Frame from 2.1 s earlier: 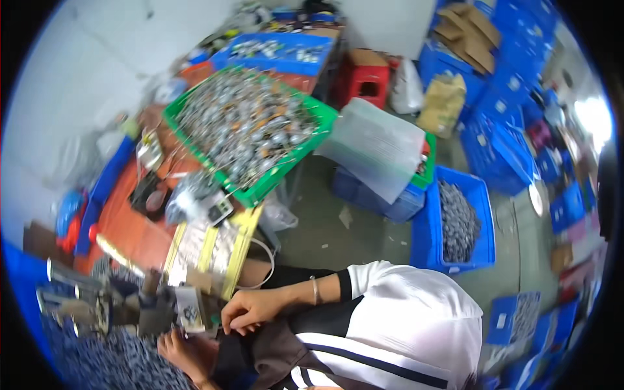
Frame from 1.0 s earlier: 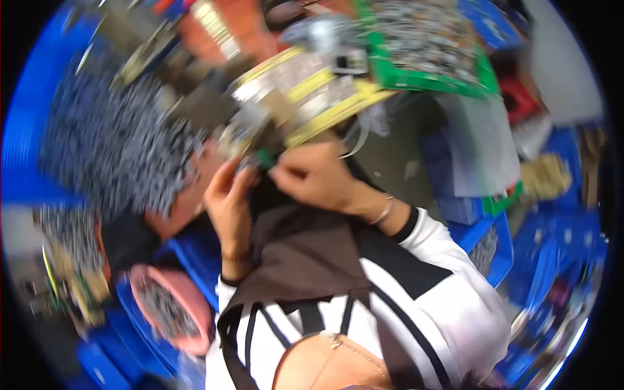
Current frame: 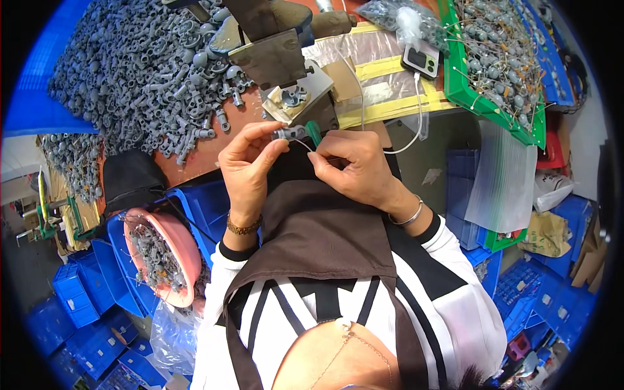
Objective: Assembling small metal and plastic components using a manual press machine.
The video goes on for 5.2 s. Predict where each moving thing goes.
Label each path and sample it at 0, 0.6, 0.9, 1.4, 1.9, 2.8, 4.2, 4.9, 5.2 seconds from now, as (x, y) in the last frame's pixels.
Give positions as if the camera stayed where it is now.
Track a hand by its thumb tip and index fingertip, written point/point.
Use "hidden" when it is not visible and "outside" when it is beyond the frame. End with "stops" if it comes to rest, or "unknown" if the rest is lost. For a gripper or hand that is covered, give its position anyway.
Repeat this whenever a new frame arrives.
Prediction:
press lever with red ball knob: (325, 6) (325, 6) (325, 6) (325, 6) outside (366, 140) (324, 3) stops
thin wire with grey ball: (305, 145) (298, 127) (294, 139) (305, 112) (318, 126) (302, 120) hidden hidden hidden
grey plastic socket housing: (290, 134) (306, 119) (301, 126) (289, 101) (291, 98) (286, 103) hidden hidden hidden
thin wire with grey ball: hidden hidden hidden hidden hidden hidden (478, 74) (376, 123) (316, 132)
grey plastic half shell: hidden hidden hidden hidden hidden hidden (192, 82) (289, 97) (292, 97)
left hand: (283, 142)/(278, 123) (231, 140)/(226, 128) (288, 145)/(281, 122) (290, 109)/(281, 97) (292, 109)/(285, 97) (287, 109)/(277, 102) (208, 81)/(197, 72) (302, 106)/(280, 96) (245, 101)/(235, 95)
right hand: (316, 156)/(324, 159) (311, 113)/(309, 114) (296, 129)/(297, 123) (302, 113)/(303, 90) outside (330, 165)/(369, 159) (519, 58)/(509, 52) (379, 126)/(373, 135) (340, 154)/(328, 154)

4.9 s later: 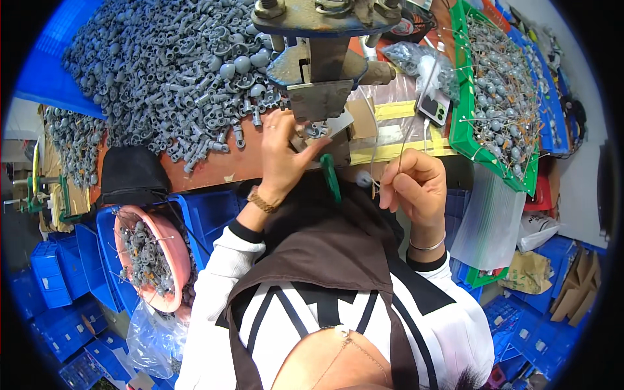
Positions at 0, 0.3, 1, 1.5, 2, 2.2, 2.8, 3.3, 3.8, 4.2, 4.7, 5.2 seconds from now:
press lever with red ball knob: (369, 48) (369, 48) (369, 48) (369, 48) (369, 48) (369, 48) (375, 37) (399, 174) (370, 47) stops
thin wire with grey ball: (395, 171) (340, 170) (305, 157) (304, 174) (305, 164) (317, 143) (336, 158) (319, 147) (122, 200) hidden hidden hidden
grey plastic half shell: (314, 129) (317, 129) (317, 129) (317, 129) (317, 129) (317, 129) (317, 129) (317, 129) (152, 189) hidden hidden hidden
grey plastic socket housing: hidden (252, 111) (271, 138) (307, 169) (304, 159) (307, 134) (315, 126) (300, 132) (144, 187) hidden hidden hidden
thin wire with grey ball: hidden hidden hidden hidden hidden hidden hidden hidden hidden (556, 102) (422, 177) (391, 177)
grey plastic half shell: hidden hidden hidden hidden hidden hidden hidden hidden hidden hidden (255, 89) (291, 124)
left hand: (320, 137)/(300, 124) (263, 120)/(255, 113) (271, 143)/(259, 121) (307, 175)/(310, 161) (306, 163)/(298, 144) (305, 147)/(300, 136) (313, 138)/(313, 126) (296, 146)/(283, 141) (124, 255)/(129, 238) (173, 183)/(174, 170) (255, 103)/(260, 96) (307, 128)/(291, 110)
right hand: (397, 174)/(390, 180) (359, 194)/(347, 192) (316, 167)/(325, 174) (319, 158)/(316, 168) (314, 151)/(316, 144) (317, 143)/(325, 128) (377, 1)/outside (403, 147)/(431, 122) (504, 59)/(498, 56) (584, 85)/(578, 72) (412, 177)/(402, 172) (369, 187)/(363, 185)

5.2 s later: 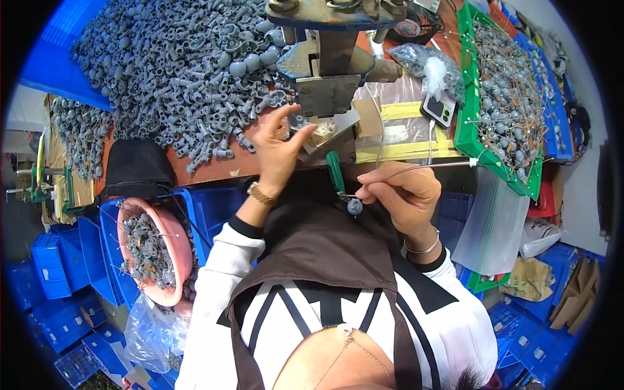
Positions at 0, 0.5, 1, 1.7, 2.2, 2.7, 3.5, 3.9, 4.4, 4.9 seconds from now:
press lever with red ball knob: (375, 45) (375, 45) (375, 45) (375, 45) (375, 45) (375, 45) (375, 45) (375, 45) (381, 37) (429, 145)
thin wire with grey ball: (395, 174) (389, 192) (321, 162) (316, 164) (308, 167) (306, 163) (322, 142) (325, 139) (339, 155) (324, 144)
grey plastic half shell: (297, 121) (323, 126) stops
grey plastic socket housing: hidden hidden (263, 127) (310, 159) (287, 167) (318, 156) (311, 129) (317, 128) (322, 124) (310, 127)
left hand: (313, 125)/(298, 107) (274, 139)/(266, 117) (266, 137)/(264, 123) (296, 153)/(306, 148) (283, 168)/(287, 150) (288, 160)/(271, 134) (310, 138)/(306, 126) (312, 140)/(316, 124) (311, 135)/(317, 125) (302, 143)/(294, 133)
right hand: (374, 183)/(368, 181) (380, 192)/(374, 197) (341, 169)/(335, 165) (324, 167)/(329, 170) (328, 154)/(316, 149) (331, 153)/(328, 146) (327, 139)/(332, 137) (326, 140)/(332, 139) outside (460, 110)/(474, 92)

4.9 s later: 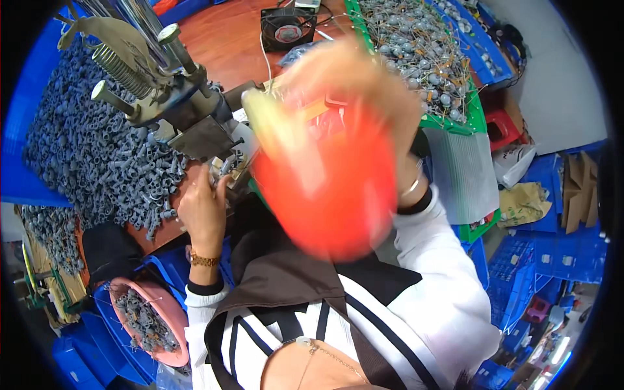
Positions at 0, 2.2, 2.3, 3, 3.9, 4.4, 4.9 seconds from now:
press lever with red ball knob: (291, 144) (244, 70) stops
thin wire with grey ball: hidden (457, 19) (447, 27) (240, 185) (229, 184) (215, 195) (195, 197)
grey plastic socket housing: hidden hidden hidden (180, 163) (220, 182) (200, 198) (231, 179)
left hand: (226, 181)/(216, 175) (246, 162)/(232, 152) (246, 163)/(232, 152) (189, 161)/(183, 148) (225, 190)/(221, 173) (164, 204)/(172, 189) (147, 210)/(136, 199)
right hand: (308, 96)/(315, 72) (493, 1)/outside (493, 9)/outside (250, 196)/(253, 203) (233, 185)/(240, 193) (243, 169)/(240, 166) (243, 185)/(229, 173)

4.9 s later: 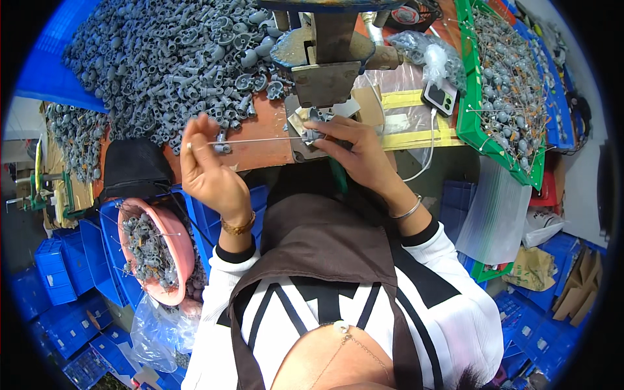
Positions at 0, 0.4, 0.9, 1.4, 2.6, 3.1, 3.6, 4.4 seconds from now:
thin wire with grey ball: (268, 140) (308, 149) (323, 134) (344, 140) hidden hidden hidden hidden
grey plastic socket housing: (311, 136) (306, 145) (312, 120) (316, 115) hidden hidden hidden hidden
thin wire with grey ball: hidden hidden hidden hidden hidden (547, 74) (521, 112) (353, 172)
grey plastic half shell: hidden hidden hidden hidden hidden (236, 82) (250, 93) (320, 117)
left hand: (206, 138)/(196, 121) (310, 150)/(310, 143) (309, 127)/(302, 121) (315, 128)/(318, 117) (132, 221)/(135, 206) (251, 91)/(246, 84) (257, 101)/(245, 87) (275, 83)/(276, 80)
right hand: (322, 146)/(312, 128) (327, 150)/(311, 140) (329, 137)/(331, 129) outside (575, 70)/(571, 61) unknown

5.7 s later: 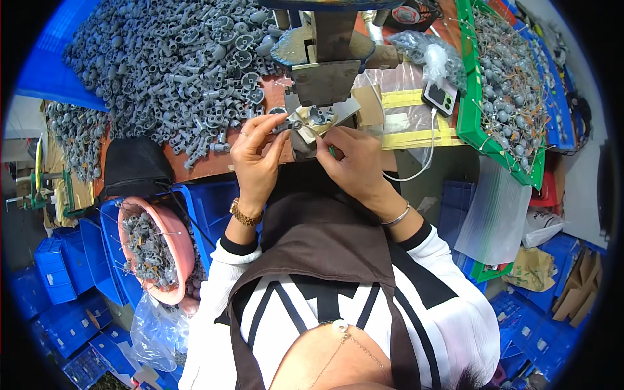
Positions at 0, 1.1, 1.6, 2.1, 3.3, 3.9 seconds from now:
thin wire with grey ball: (312, 132) (294, 145) (323, 131) (330, 132) (168, 166) hidden
grey plastic half shell: (320, 116) (320, 116) (320, 116) (320, 116) (201, 132) hidden
grey plastic socket housing: (284, 127) (320, 139) (311, 120) (313, 117) (193, 138) hidden
left hand: (289, 133)/(284, 114) (276, 131)/(239, 113) (309, 128)/(305, 115) (311, 128)/(309, 113) (133, 224)/(146, 223) (264, 131)/(258, 111)
right hand: (322, 139)/(332, 145) (334, 128)/(334, 125) (322, 132)/(326, 113) (342, 123)/(342, 107) (524, 53)/(525, 56) (566, 86)/(550, 56)

